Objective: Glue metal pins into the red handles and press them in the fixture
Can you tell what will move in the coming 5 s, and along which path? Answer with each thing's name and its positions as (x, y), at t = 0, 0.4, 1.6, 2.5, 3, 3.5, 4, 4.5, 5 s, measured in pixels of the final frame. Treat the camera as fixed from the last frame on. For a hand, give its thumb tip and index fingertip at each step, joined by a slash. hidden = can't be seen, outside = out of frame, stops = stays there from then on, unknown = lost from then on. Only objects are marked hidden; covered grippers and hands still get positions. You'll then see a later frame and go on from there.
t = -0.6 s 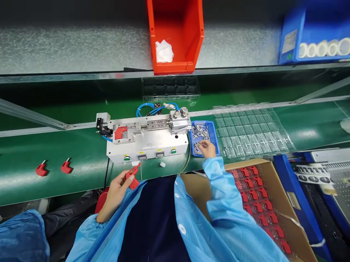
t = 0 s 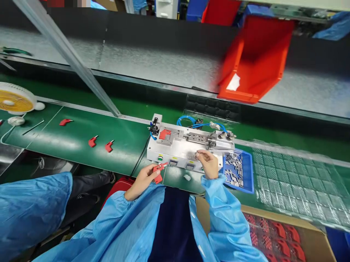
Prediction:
red plastic handle: (158, 172) (150, 173) (171, 132) (171, 131) (165, 133) stops
red plastic handle: (164, 134) (164, 134) (184, 152) (181, 149) (181, 150) (181, 150) (181, 150) (182, 149) (186, 150)
small metal pin: (195, 154) (175, 131) hidden hidden hidden hidden hidden hidden hidden
left hand: (161, 169)/(162, 169) (151, 169)/(153, 169) (165, 136)/(167, 132) (169, 142)/(170, 132) (163, 147)/(165, 140) (156, 160)/(155, 162) (157, 159)/(155, 162) (176, 157)/(180, 152) (179, 152)/(182, 151)
right hand: (195, 152)/(197, 152) (177, 131)/(175, 132) (187, 152)/(185, 150) (186, 150)/(183, 147) (196, 156)/(195, 152) (203, 172)/(203, 169) (203, 170)/(203, 169) (208, 171)/(207, 160) (208, 171)/(207, 161)

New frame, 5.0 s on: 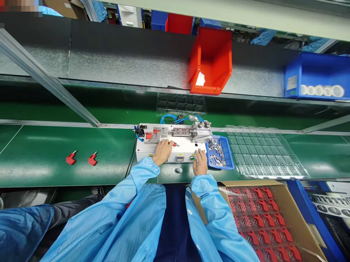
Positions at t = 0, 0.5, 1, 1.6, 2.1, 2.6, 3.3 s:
red plastic handle: (173, 144) (173, 149) (164, 160) (118, 160) (125, 157) (114, 154) (122, 164)
left hand: (168, 147)/(171, 146) (167, 150)/(171, 149) (162, 162)/(165, 159) (118, 158)/(120, 159) (122, 156)/(124, 154) (114, 156)/(114, 155) (117, 167)/(119, 165)

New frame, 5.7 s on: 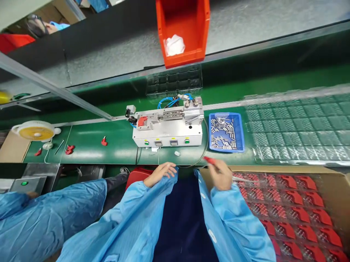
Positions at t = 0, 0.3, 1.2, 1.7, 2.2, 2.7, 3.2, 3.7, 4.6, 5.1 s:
red plastic handle: (211, 162) (161, 168) (144, 152) (143, 153) (138, 153) (141, 155) (142, 153) (142, 154) (136, 152) (128, 158)
white glue bottle: (177, 154) (177, 154) hidden hidden hidden (164, 148) (166, 146) (167, 145) (176, 155) (176, 155)
left hand: (170, 162)/(173, 167) (162, 164)/(164, 165) (143, 149)/(146, 150) (141, 148)/(146, 150) (135, 151)/(143, 152) (141, 152)/(146, 156) (142, 151)/(146, 153) (142, 151)/(146, 153) (137, 149)/(140, 148) (128, 154)/(132, 151)
right hand: (211, 162)/(209, 161) (175, 162)/(172, 155) unknown

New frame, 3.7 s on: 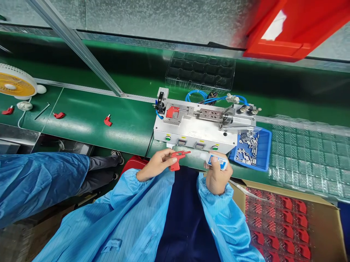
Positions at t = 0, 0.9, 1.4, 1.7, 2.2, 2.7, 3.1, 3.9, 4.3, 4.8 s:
red plastic handle: (172, 111) (172, 111) (172, 111) (174, 111) (174, 113) (198, 96) (206, 105) (191, 131) stops
red plastic handle: (176, 159) (161, 152) (148, 156) (152, 154) (161, 147) (161, 139) (167, 142) (164, 146) stops
white glue bottle: (217, 161) (198, 161) stops
left hand: (179, 158)/(178, 158) (166, 150)/(164, 147) (151, 153)/(153, 147) (154, 153)/(154, 149) (165, 146)/(164, 143) (164, 137)/(162, 136) (170, 141)/(169, 139) (166, 146)/(165, 142) (171, 144)/(168, 140) (168, 144)/(166, 141)
right hand: (212, 155)/(208, 154) (205, 159)/(203, 152) (177, 111)/(175, 111) (188, 111)/(183, 111) (179, 113)/(175, 109) (192, 100)/(191, 104) (197, 107)/(191, 107) (215, 141)/(213, 138) (241, 147)/(243, 148) unknown

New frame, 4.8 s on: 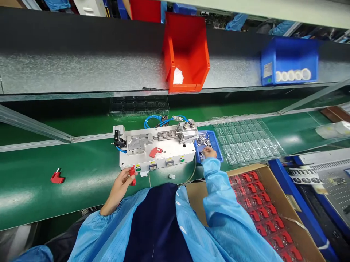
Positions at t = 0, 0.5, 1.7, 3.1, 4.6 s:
red plastic handle: (132, 175) (138, 174) (131, 170) (132, 169) (138, 136)
small metal pin: hidden (196, 155) (143, 134) (144, 134) hidden
left hand: (135, 173)/(134, 170) (139, 174)/(138, 169) (131, 167)/(132, 165) (133, 167)/(134, 165) (134, 139)/(134, 137)

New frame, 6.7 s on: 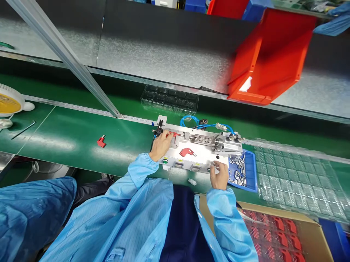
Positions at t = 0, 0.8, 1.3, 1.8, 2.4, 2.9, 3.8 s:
left hand: (168, 138)/(172, 135) (162, 161)/(160, 165) (163, 161)/(161, 164) (162, 162)/(161, 165) (162, 163)/(161, 164) (162, 163)/(161, 165) (162, 167)/(161, 169)
right hand: (211, 163)/(211, 160) (209, 171)/(208, 169) (209, 170)/(208, 169) (207, 169)/(209, 169) stops

